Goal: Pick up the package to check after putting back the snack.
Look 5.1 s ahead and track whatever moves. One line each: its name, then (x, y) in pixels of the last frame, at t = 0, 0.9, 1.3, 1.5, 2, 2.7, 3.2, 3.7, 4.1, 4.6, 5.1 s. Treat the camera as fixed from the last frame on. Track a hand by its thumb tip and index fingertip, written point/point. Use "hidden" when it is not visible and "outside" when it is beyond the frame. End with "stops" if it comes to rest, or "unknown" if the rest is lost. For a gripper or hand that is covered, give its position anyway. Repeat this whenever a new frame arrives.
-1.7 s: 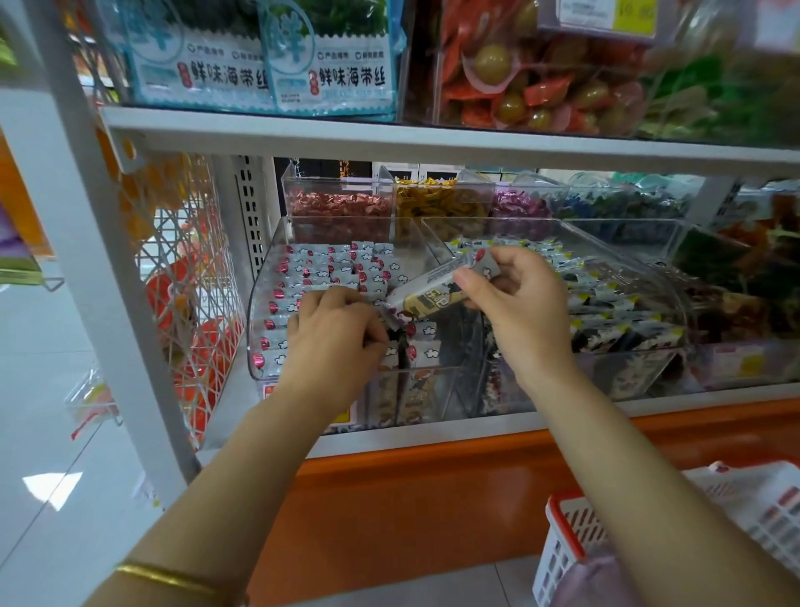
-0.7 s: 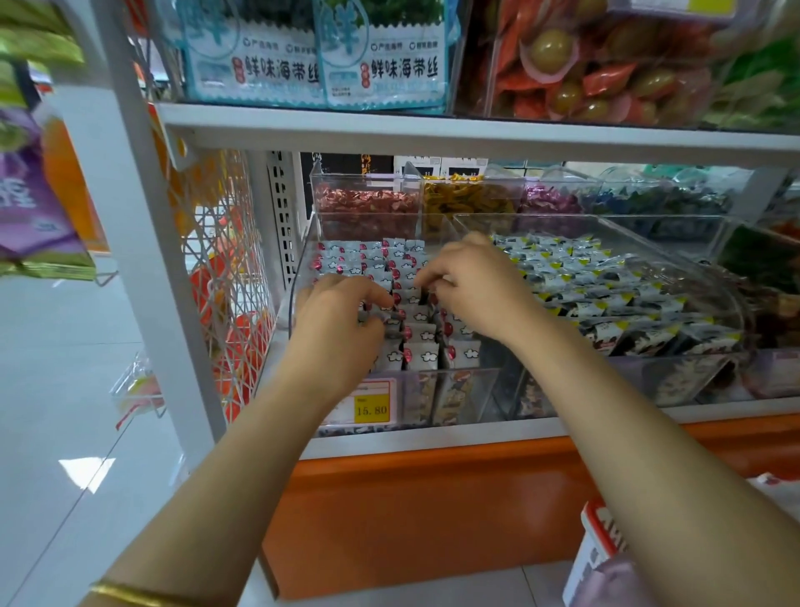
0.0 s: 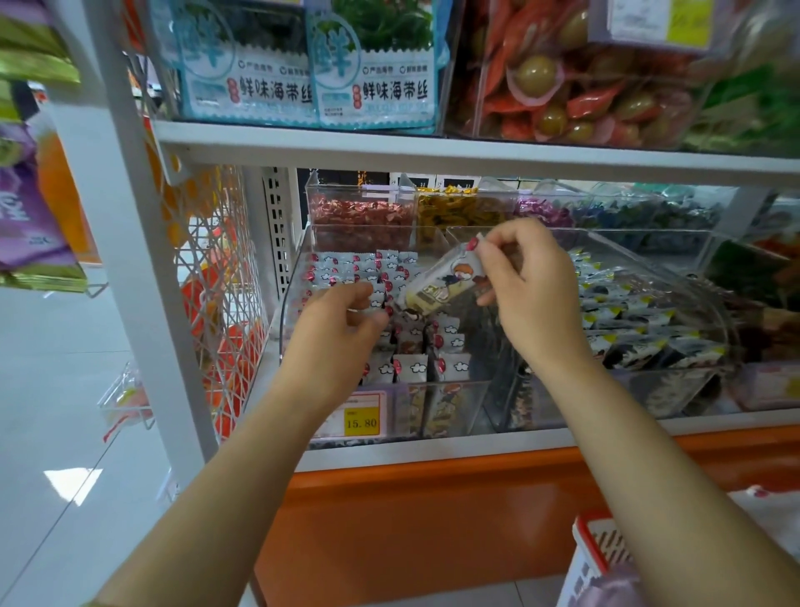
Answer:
white cartoon snack packet: (442, 280) (432, 288) (444, 302) (439, 311) (434, 326) (429, 348) (420, 322) (478, 288) (469, 292) (411, 314) hidden
left hand: (378, 300)/(370, 266) (376, 291)/(373, 317) (390, 322)/(406, 295) (402, 303)/(406, 276) (411, 318)/(411, 291) (403, 307)/(384, 341) (386, 290)/(380, 321) (418, 328)/(419, 296) (418, 339)/(421, 323) (408, 353)/(425, 336) (364, 312)/(370, 267)
right hand: (480, 238)/(478, 246) (486, 298)/(484, 279) (495, 285)/(494, 292) (479, 298)/(466, 280) (471, 304)/(467, 312) (454, 313)/(452, 325) (459, 314)/(442, 288) (502, 271)/(506, 257) (479, 283)/(500, 257) (407, 318)/(398, 306) (424, 278)/(393, 272)

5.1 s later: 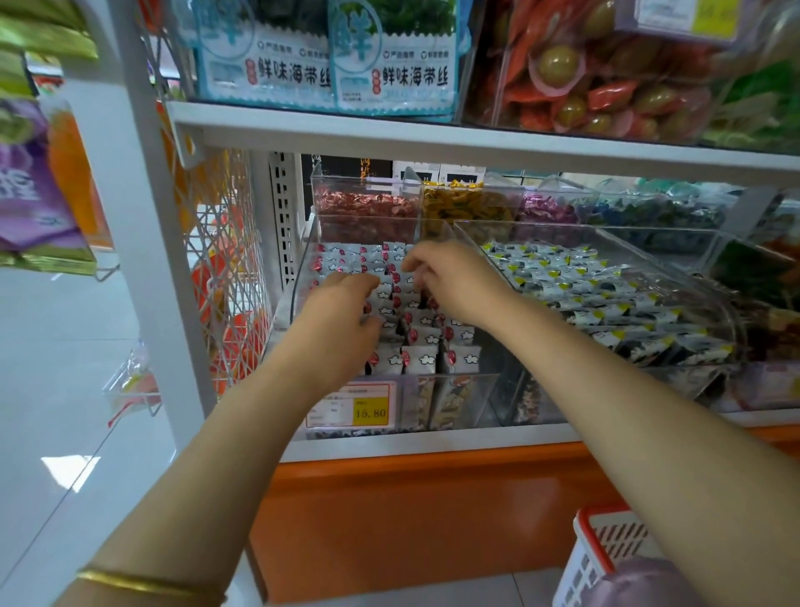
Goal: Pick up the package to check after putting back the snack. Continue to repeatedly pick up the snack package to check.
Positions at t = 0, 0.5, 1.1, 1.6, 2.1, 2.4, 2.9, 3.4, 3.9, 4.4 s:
white cartoon snack packet: hidden (413, 280) (438, 280) (451, 283) (472, 298) (461, 303) (465, 329) (445, 348) (444, 298) (496, 262)
left hand: (374, 304)/(379, 258) (372, 297)/(379, 258) (376, 271)/(391, 288) (395, 283)/(393, 300) (423, 318)/(408, 313) (432, 301)/(420, 270) (436, 319)/(438, 302) (414, 316)/(408, 344) (414, 302)/(424, 310) (427, 300)/(424, 286)
right hand: (432, 271)/(401, 264) (415, 246)/(420, 255) (496, 277)/(490, 284) (513, 284)/(499, 283) (527, 276)/(527, 295) (503, 296)/(496, 270) (493, 296)/(500, 313) (469, 311)/(472, 326) (478, 294)/(474, 260) (515, 252)/(528, 235)

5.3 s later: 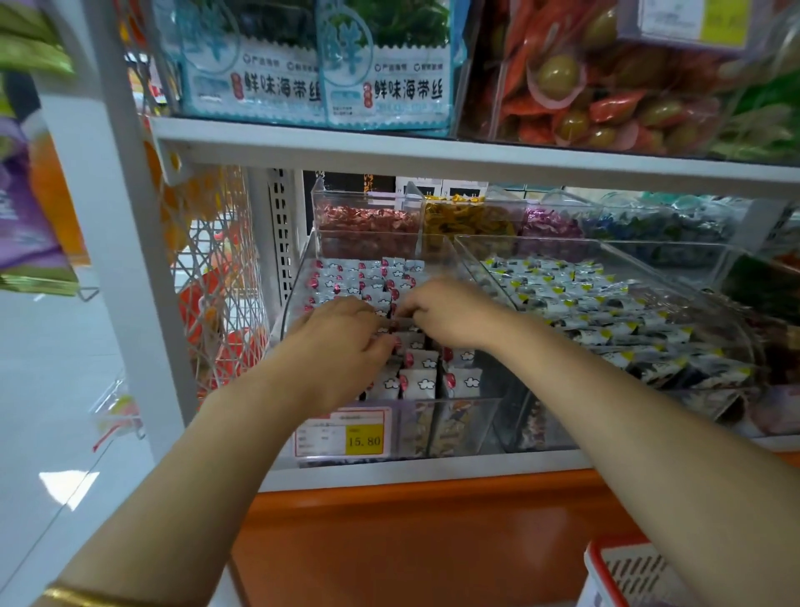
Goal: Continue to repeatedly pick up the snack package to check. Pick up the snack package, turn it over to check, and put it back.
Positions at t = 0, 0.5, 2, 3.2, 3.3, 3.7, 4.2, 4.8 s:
white cartoon snack packet: hidden (402, 299) (425, 300) (441, 350) (432, 350) (437, 346) (431, 321) (494, 277)
left hand: (390, 327)/(387, 324) (376, 329)/(367, 322) (354, 283)/(361, 321) (425, 320)/(392, 348) (415, 317)/(386, 354) (419, 340)/(407, 337) (390, 300)/(403, 319) (425, 306)/(413, 300)
right hand: (413, 305)/(394, 313) (396, 294)/(403, 300) (484, 316)/(489, 304) (468, 305)/(468, 321) (465, 310)/(465, 320) (468, 309)/(464, 330) (489, 299)/(451, 306) (509, 267)/(517, 265)

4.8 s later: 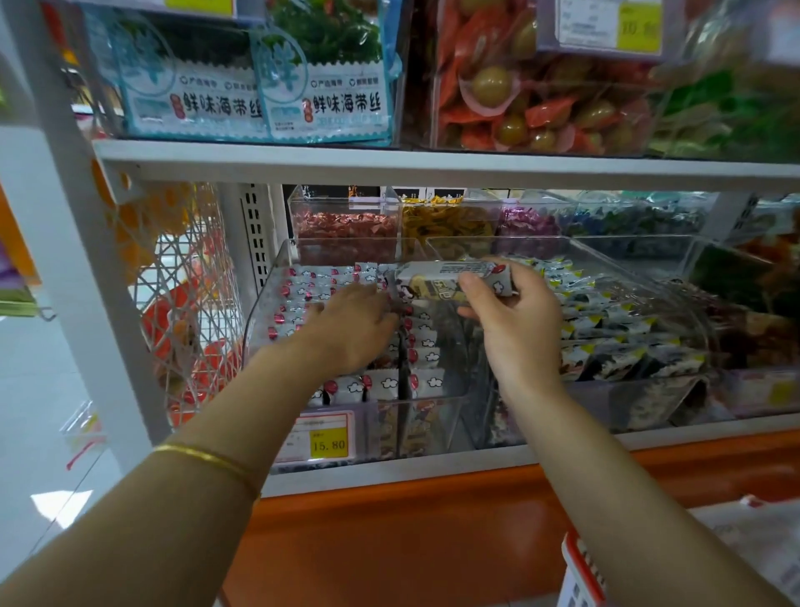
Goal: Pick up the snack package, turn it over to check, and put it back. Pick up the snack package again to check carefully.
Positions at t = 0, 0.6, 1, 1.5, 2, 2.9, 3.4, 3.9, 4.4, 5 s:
white cartoon snack packet: (452, 279) (395, 293) (370, 306) hidden hidden hidden hidden hidden hidden hidden
white cartoon snack packet: hidden hidden hidden (376, 293) (390, 260) (379, 306) (406, 313) (398, 322) (410, 344) (402, 349)
left hand: (391, 310)/(382, 304) (392, 345)/(383, 351) (380, 338)/(384, 325) (356, 339)/(347, 336) (327, 302)/(326, 274) (318, 295)/(310, 315) (357, 332)/(355, 291) (362, 310)/(370, 299) (389, 346)/(386, 326) (382, 344)/(379, 338)
right hand: (465, 268)/(475, 266) (384, 277)/(402, 257) (387, 309)/(367, 321) (371, 289)/(373, 285) (428, 223)/(421, 231) (433, 329)/(428, 310) (469, 288)/(463, 301) (440, 315)/(433, 282) (438, 312)/(434, 319) (424, 315)/(418, 320)

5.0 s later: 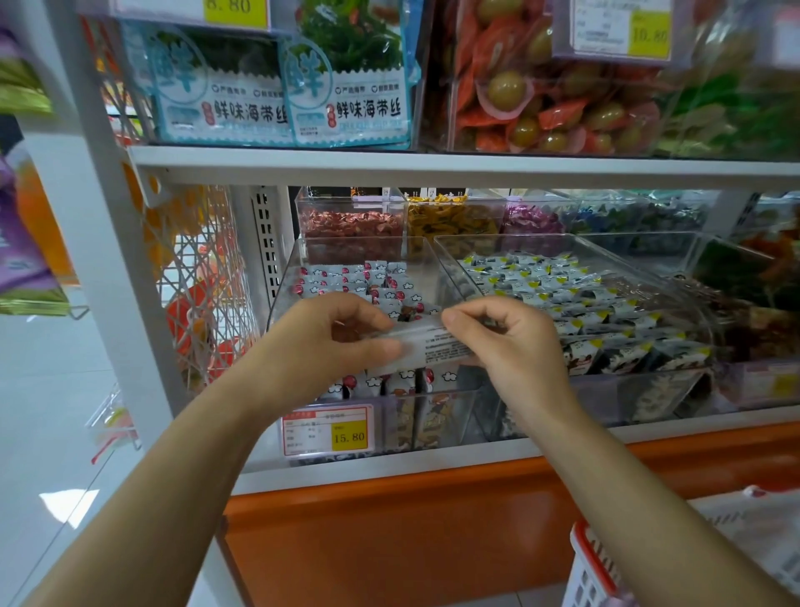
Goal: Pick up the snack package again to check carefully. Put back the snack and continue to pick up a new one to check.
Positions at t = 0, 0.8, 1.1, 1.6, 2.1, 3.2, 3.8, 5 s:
white cartoon snack packet: (421, 344) (428, 300) (465, 264) (396, 273) (379, 281) hidden hidden hidden
white cartoon snack packet: hidden hidden hidden hidden hidden (421, 293) (427, 289) (440, 333)
left hand: (403, 339)/(398, 334) (374, 275)/(383, 293) (406, 305)/(389, 299) (401, 318)/(387, 327) (396, 317)/(390, 306) (360, 287)/(377, 297) (376, 301)/(372, 280) (415, 320)/(419, 323)
right hand: (441, 311)/(435, 316) (449, 290)/(457, 252) (470, 252)/(489, 233) (390, 267)/(396, 251) (386, 282)/(372, 278) (472, 279)/(464, 284) (473, 309)/(475, 291) (463, 293)/(463, 312)

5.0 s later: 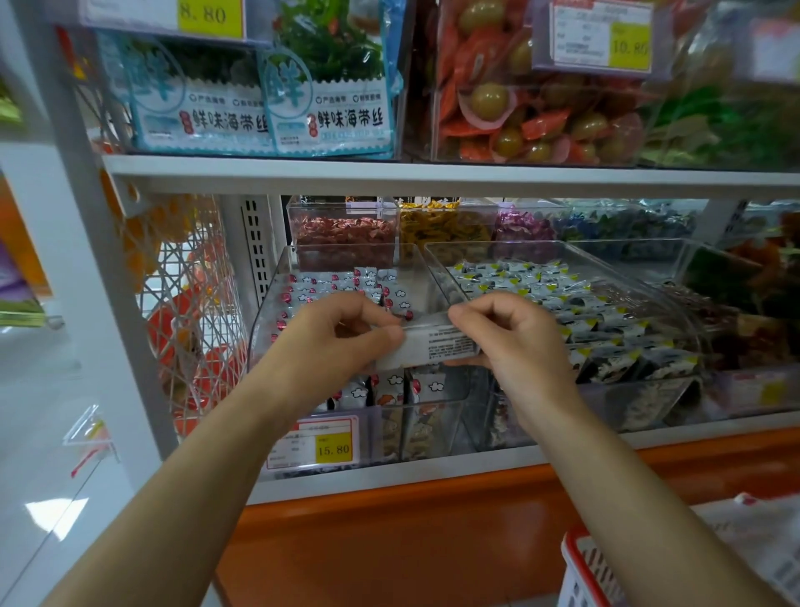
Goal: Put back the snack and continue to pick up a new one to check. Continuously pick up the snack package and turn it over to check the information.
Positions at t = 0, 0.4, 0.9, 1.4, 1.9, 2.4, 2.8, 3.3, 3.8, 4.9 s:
white cartoon snack packet: (425, 343) (412, 347) (407, 314) (450, 266) (412, 253) (367, 286) hidden hidden hidden hidden
white cartoon snack packet: hidden hidden hidden hidden hidden hidden (366, 279) (397, 267) (403, 300) (408, 327)
left hand: (399, 330)/(403, 333) (381, 316)/(382, 340) (371, 312)/(387, 317) (370, 290)/(361, 297) (391, 313)/(383, 309) (384, 323)/(369, 303) (385, 326)/(364, 300) (355, 293)/(342, 276) (339, 283)/(354, 315) (363, 308)/(374, 293)
right hand: (448, 303)/(448, 322) (436, 312)/(435, 328) (446, 301)/(429, 297) (464, 254)/(469, 252) (412, 238)/(421, 228) (368, 284)/(359, 295) (361, 278)/(369, 276) (431, 239)/(434, 247) (463, 297)/(453, 302) (444, 326)/(439, 305)

